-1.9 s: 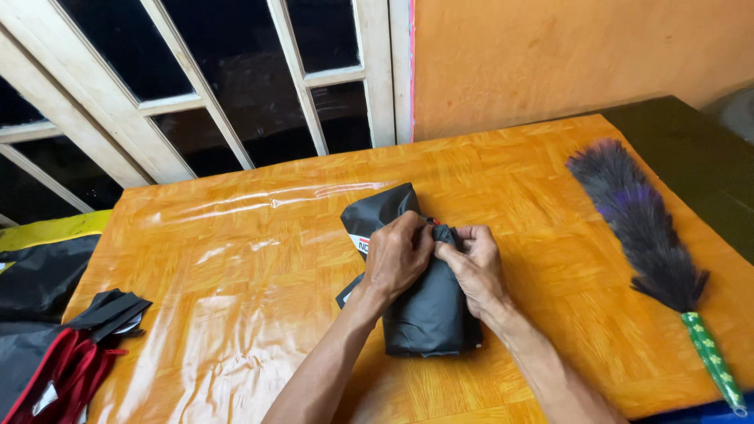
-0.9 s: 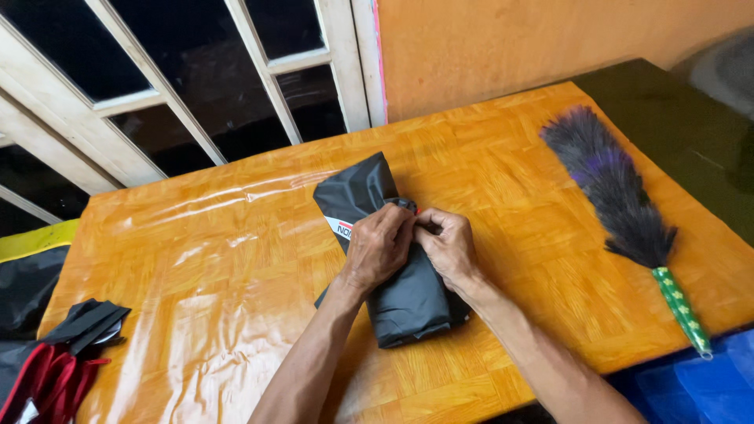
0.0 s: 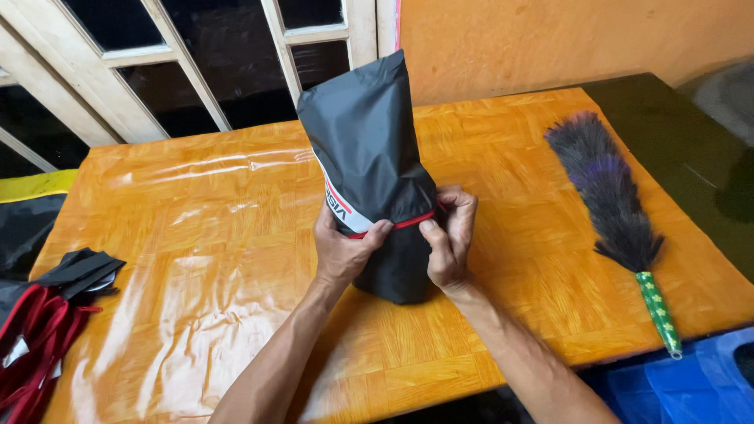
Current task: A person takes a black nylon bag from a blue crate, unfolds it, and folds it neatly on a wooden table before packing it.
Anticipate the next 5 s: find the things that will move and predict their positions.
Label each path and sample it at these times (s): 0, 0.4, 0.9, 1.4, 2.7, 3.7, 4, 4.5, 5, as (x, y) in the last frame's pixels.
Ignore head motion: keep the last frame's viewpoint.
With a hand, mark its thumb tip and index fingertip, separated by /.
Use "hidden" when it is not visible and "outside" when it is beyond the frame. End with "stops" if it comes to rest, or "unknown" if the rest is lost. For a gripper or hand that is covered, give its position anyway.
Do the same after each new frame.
black pouch with red zipper: (365, 147) (357, 146) (356, 148) (369, 154) (396, 198) (401, 205) (401, 204) (400, 203) (395, 199)
folded black nylon bag: (396, 264) (395, 259) (393, 263) (391, 269) (359, 293) (361, 296) (361, 295) (360, 294) (350, 285)
left hand: (387, 217)/(356, 193) (383, 222)/(346, 191) (381, 227)/(345, 190) (379, 232)/(332, 180) (409, 284)/(402, 227) (409, 286)/(415, 272) (408, 286)/(415, 270) (408, 289)/(413, 266) (394, 278)/(396, 236)
right hand: (420, 212)/(439, 198) (417, 212)/(433, 200) (420, 218)/(427, 214) (411, 224)/(414, 207) (423, 237)/(422, 236) (420, 248)/(420, 242) (422, 251)/(422, 230) (421, 244)/(420, 233) (411, 248)/(410, 229)

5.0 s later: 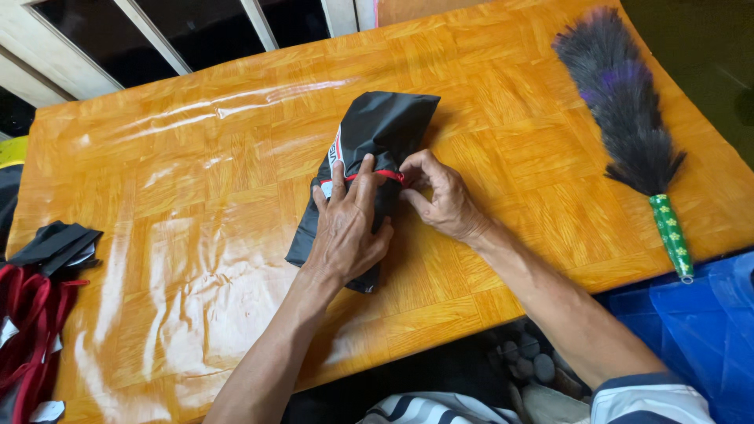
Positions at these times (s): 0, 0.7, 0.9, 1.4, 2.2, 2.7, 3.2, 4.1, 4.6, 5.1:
black pouch with red zipper: (379, 138) (373, 142) (369, 136) (352, 131) (352, 128) (372, 160) (374, 179) (374, 199) (363, 206) (367, 197)
folded black nylon bag: (338, 238) (336, 241) (335, 242) (353, 242) (356, 236) hidden hidden hidden hidden hidden
left hand: (385, 226)/(384, 180) (388, 227)/(384, 187) (390, 222)/(377, 199) (340, 197)/(310, 175) (344, 225)/(322, 186) (355, 243)/(318, 204) (359, 246)/(340, 208) (356, 242)/(348, 222) (350, 239)/(327, 172) (352, 239)/(344, 224)
right hand: (402, 191)/(400, 171) (400, 198)/(397, 171) (392, 205)/(390, 190) (352, 169)/(390, 138) (377, 221)/(405, 135) (391, 229)/(385, 185) (384, 241)/(388, 223) (392, 234)/(398, 214) (367, 248)/(373, 218) (371, 243)/(373, 214)

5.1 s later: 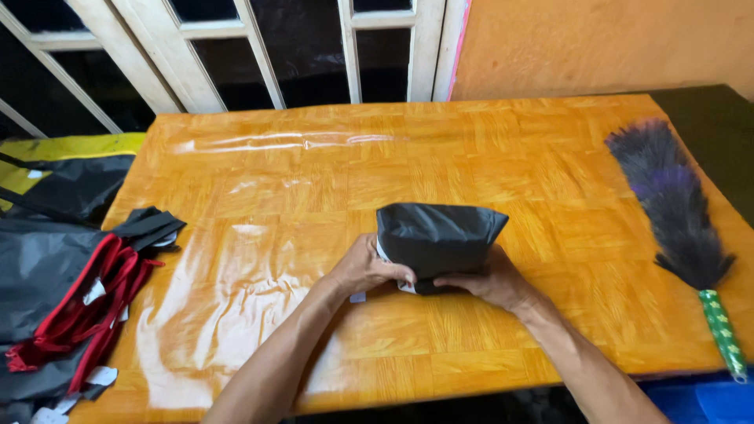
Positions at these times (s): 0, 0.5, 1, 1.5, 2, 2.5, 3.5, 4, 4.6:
black pouch with red zipper: (437, 241) (418, 226) (422, 227) (429, 221) (432, 219) (395, 262) (388, 243) (402, 217) (387, 238)
left hand: (416, 276)/(411, 261) (406, 243)/(395, 212) (401, 274)/(414, 246) (390, 272)/(392, 271) (421, 276)/(417, 246) (415, 235)/(405, 215) (388, 247)/(371, 200) (376, 217)/(331, 207) (381, 199)/(370, 207)
right hand: (432, 283)/(438, 258) (451, 258)/(447, 228) (457, 272)/(459, 288) (437, 277)/(443, 256) (420, 263)/(444, 213) (428, 230)/(439, 248) (387, 212)/(394, 184) (402, 225)/(402, 205) (377, 218)/(388, 217)

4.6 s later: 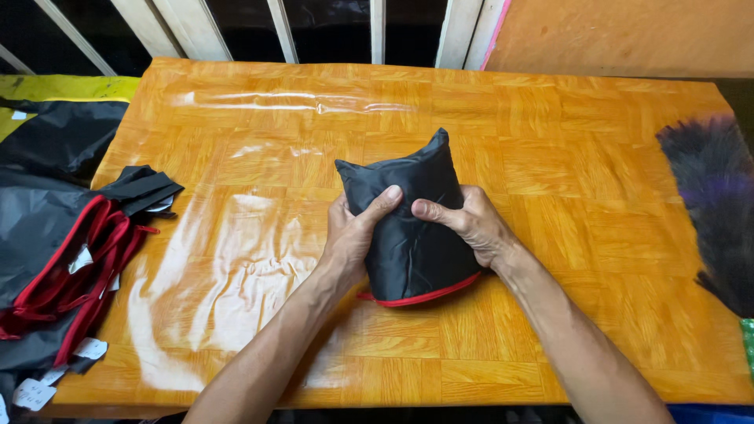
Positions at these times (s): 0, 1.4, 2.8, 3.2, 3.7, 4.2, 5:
left hand: (408, 183)/(393, 188) (430, 237)/(427, 194) (456, 250)/(422, 188) (416, 299)/(426, 288) (425, 294)/(420, 294) (426, 300)/(413, 303) (437, 240)/(433, 192)
right hand: (401, 204)/(412, 202) (435, 288)/(424, 238) (420, 303)/(429, 297) (434, 294)/(440, 296) (433, 296)/(437, 303) (459, 280)/(465, 281) (410, 187)/(412, 169)

